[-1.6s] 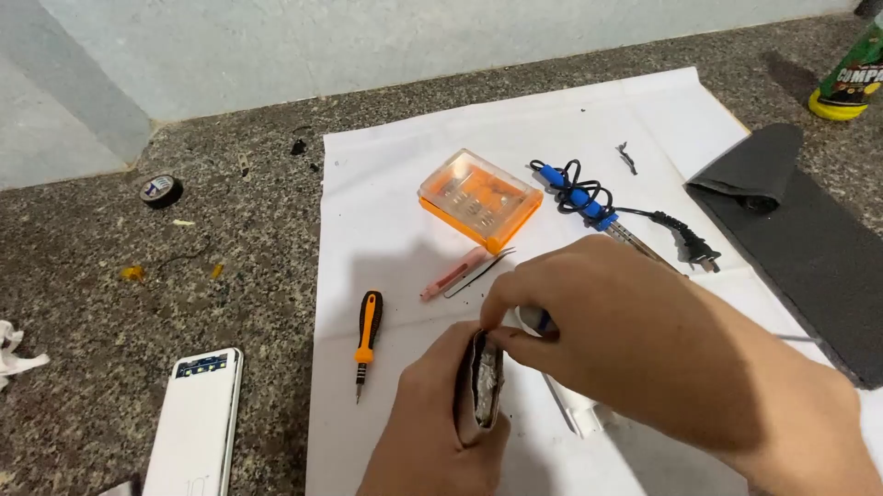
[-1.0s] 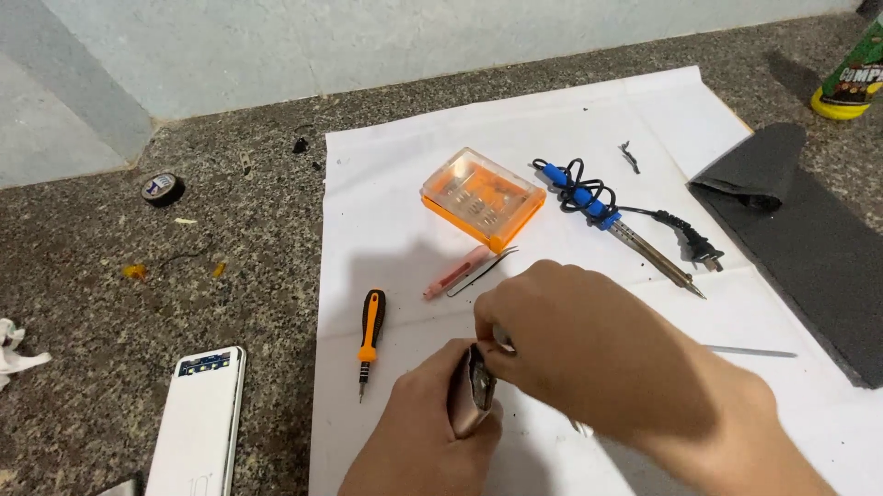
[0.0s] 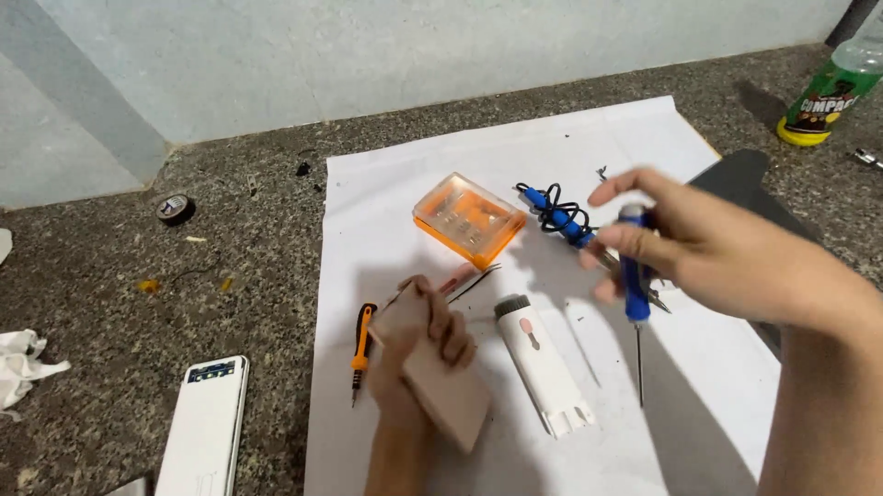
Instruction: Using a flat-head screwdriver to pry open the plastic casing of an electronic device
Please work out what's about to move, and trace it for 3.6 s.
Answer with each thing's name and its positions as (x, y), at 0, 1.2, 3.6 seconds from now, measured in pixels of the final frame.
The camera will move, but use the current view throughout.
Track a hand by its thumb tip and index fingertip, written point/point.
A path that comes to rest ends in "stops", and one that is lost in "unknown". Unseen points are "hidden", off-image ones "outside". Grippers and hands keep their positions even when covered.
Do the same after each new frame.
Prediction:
metallic open-ended power bank: (435, 372) (439, 343) (481, 361)
blue and gray handled screwdriver: (636, 292) (716, 267) hidden
left hand: (412, 331)/(425, 300) (479, 333)/(423, 309) (523, 364)/(472, 326)
right hand: (612, 228)/(593, 216) (650, 64)/(629, 84) unknown

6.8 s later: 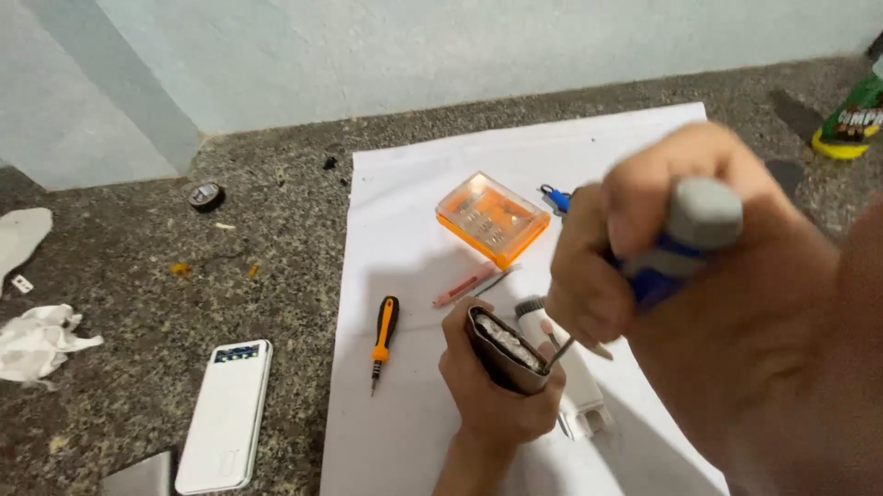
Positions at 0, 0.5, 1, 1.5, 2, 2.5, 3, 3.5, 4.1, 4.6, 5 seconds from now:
metallic open-ended power bank: (506, 353) (500, 342) (498, 348) (496, 338) (498, 337) (493, 338) (492, 339) (499, 335) (488, 336) (501, 337) (502, 339)
blue and gray handled screwdriver: (654, 276) (610, 281) (642, 308) (615, 267) (627, 314) (649, 292) (689, 312) (682, 292) (601, 333) (629, 293) (627, 262)
left hand: (545, 348)/(491, 310) (538, 351)/(489, 305) (539, 350)/(492, 331) (540, 338)/(489, 306) (545, 336)/(490, 284) (538, 342)/(489, 313) (546, 330)/(490, 319) (545, 340)/(496, 311) (535, 352)/(488, 316) (540, 347)/(494, 321) (552, 344)/(497, 316)
right hand: outside (652, 206)/(579, 239) (723, 169)/(637, 224) (723, 186)/(601, 209) (697, 208)/(640, 290) (795, 189)/(659, 255) (871, 171)/(752, 305) (859, 145)/(652, 276) (533, 292)/(533, 213) (616, 238)/(576, 214) (773, 160)/(679, 198)

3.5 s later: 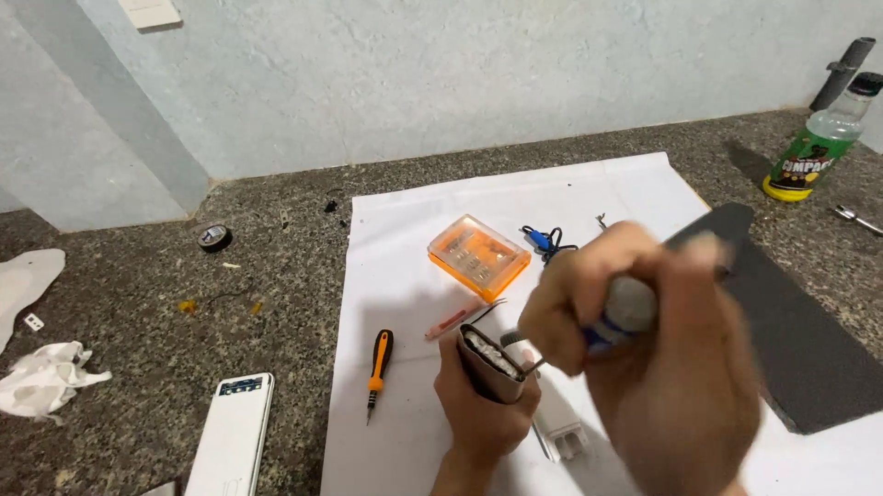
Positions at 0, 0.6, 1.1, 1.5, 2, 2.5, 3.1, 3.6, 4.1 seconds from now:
blue and gray handled screwdriver: (607, 328) (553, 359) (571, 329) (575, 304) (559, 321) (551, 321) (595, 308) (593, 319) (605, 313)
right hand: (704, 232)/(590, 316) (502, 328)/(505, 266) (556, 290)/(536, 268) (661, 236)/(613, 256) (664, 265)/(599, 289) (680, 264)/(608, 289) (673, 255)/(611, 268) (666, 272)/(614, 280) (667, 243)/(609, 281)

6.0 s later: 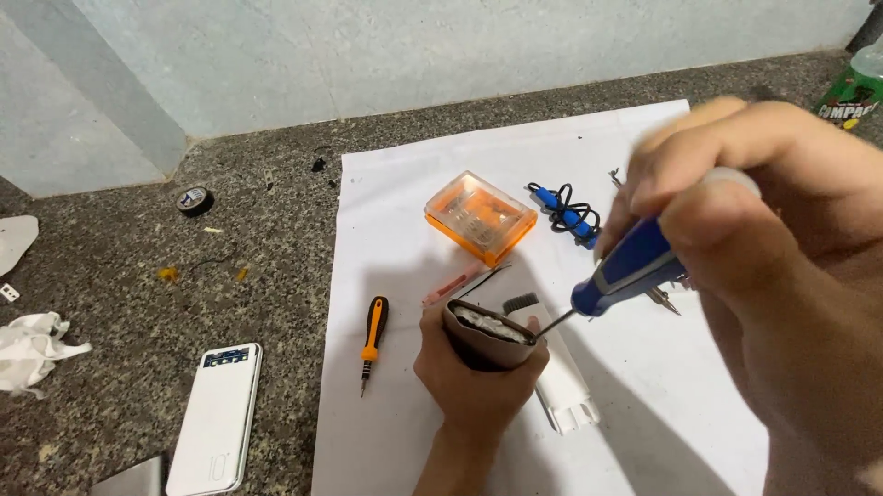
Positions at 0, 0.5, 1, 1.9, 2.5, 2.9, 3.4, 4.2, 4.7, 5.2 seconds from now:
metallic open-ended power bank: (488, 336) (476, 335) (478, 356) (483, 344) (456, 344) (505, 334) (514, 351) stops
blue and gray handled screwdriver: hidden hidden (661, 260) (556, 333) (595, 283) (765, 255) (666, 319) (653, 322) stops
left hand: (534, 324)/(461, 293) (521, 322)/(439, 298) (502, 309)/(435, 333) (489, 305)/(452, 320) (504, 336)/(456, 309) (560, 354)/(496, 311) (551, 353)/(489, 329) (553, 354)/(490, 323) (549, 358)/(493, 327) (549, 360)/(492, 327)

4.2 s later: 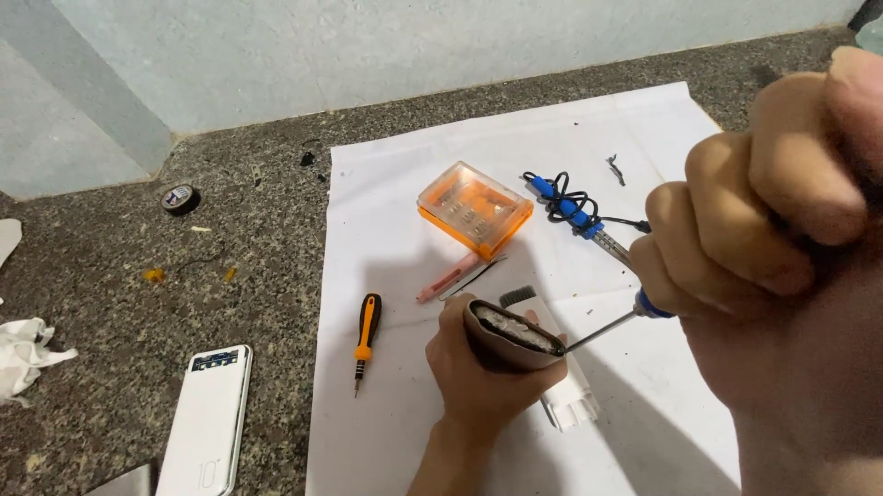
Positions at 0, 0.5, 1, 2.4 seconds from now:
metallic open-ended power bank: (512, 338) (515, 336) (512, 335) (481, 323)
blue and gray handled screwdriver: (655, 302) (654, 299) (654, 299) (636, 238)
left hand: (551, 341)/(486, 311) (547, 345)/(489, 316) (547, 348)/(488, 315) (535, 326)/(462, 270)
right hand: (748, 127)/(659, 220) (733, 136)/(632, 209) (726, 145)/(622, 199) (739, 113)/(608, 135)

